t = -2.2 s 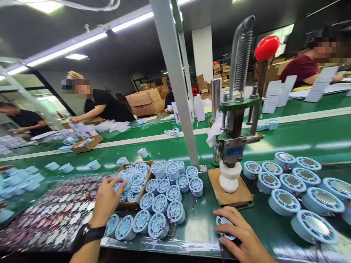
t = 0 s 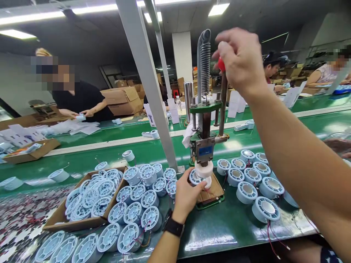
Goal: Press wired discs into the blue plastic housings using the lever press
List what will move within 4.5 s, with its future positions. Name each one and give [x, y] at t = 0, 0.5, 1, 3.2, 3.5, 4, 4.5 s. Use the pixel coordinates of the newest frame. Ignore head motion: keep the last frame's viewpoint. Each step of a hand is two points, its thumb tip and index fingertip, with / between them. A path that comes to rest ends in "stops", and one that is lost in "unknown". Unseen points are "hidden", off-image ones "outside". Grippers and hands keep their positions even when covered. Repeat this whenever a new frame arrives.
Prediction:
press lever with red knob: [223, 64] [237, 63] [259, 61] [227, 62] stops
blue housing with wired disc: [196, 178] [203, 181] [204, 184] hidden hidden hidden hidden
blue housing with wired disc: hidden hidden hidden [182, 218] [190, 222] [216, 222] [215, 221]
blue spoked cover ring: hidden hidden hidden hidden hidden [89, 201] [188, 226]
left hand: [205, 182]/[199, 168] [210, 184]/[201, 165] [209, 198]/[202, 175] [83, 203]/[89, 198] [85, 200]/[91, 195] [88, 195]/[91, 193] [177, 230]/[188, 227]

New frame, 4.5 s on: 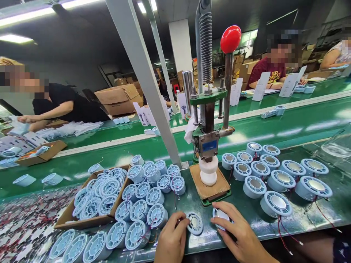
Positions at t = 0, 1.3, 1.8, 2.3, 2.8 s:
press lever with red knob: [230, 39] [230, 39] [221, 50] [254, 47] hidden
blue housing with wired disc: [222, 218] [207, 224] [194, 175] [207, 176] [206, 178]
blue spoked cover ring: [194, 223] [207, 223] [194, 172] hidden hidden
left hand: [183, 228]/[194, 224] [209, 237]/[200, 211] [204, 178]/[196, 165] [215, 180]/[207, 163] [212, 186]/[201, 165]
right hand: [225, 227]/[213, 222] [225, 235]/[205, 206] [224, 19]/[211, 45] [253, 16]/[227, 35] unknown

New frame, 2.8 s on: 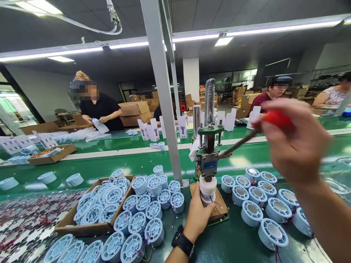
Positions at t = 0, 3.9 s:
left hand: [212, 205]/[204, 182] [94, 251]/[98, 247]

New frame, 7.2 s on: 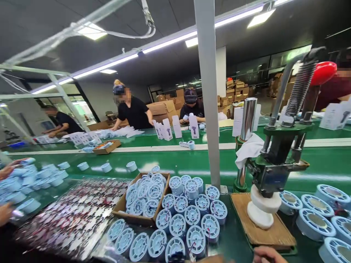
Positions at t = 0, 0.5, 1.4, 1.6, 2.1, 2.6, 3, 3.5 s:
blue housing with wired disc: [179, 187] [245, 252] outside outside outside outside outside outside
blue spoked cover ring: hidden hidden outside [241, 252] [248, 237] [250, 235] [250, 235] [252, 238]
left hand: outside [149, 192]/[149, 191] outside/[245, 247] outside/[232, 234] [252, 245]/[228, 220] [254, 239]/[228, 216] [253, 240]/[228, 217] [256, 245]/[229, 218]

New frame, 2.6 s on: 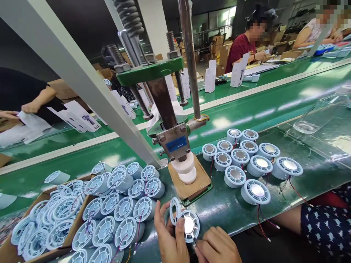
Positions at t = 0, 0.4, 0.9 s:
right hand: [200, 243]/[201, 252] [202, 239]/[203, 251] [201, 242]/[204, 241]

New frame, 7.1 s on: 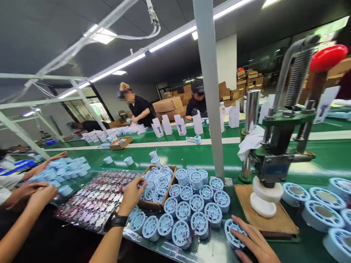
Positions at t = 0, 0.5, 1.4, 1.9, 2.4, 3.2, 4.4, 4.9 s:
blue spoked cover ring: [141, 186] [151, 194] hidden hidden hidden hidden hidden hidden
blue housing with wired disc: hidden hidden [149, 161] [158, 155] [161, 141] [245, 243] [253, 248] hidden
left hand: [147, 185]/[147, 184] [154, 192]/[153, 192] [151, 185]/[152, 185] [163, 151]/[161, 149] [165, 137]/[162, 136] [241, 260]/[251, 222] outside/[243, 223] [157, 194]/[160, 190]
right hand: [238, 249]/[230, 233] [237, 243]/[235, 233] [215, 205]/[211, 200] unknown

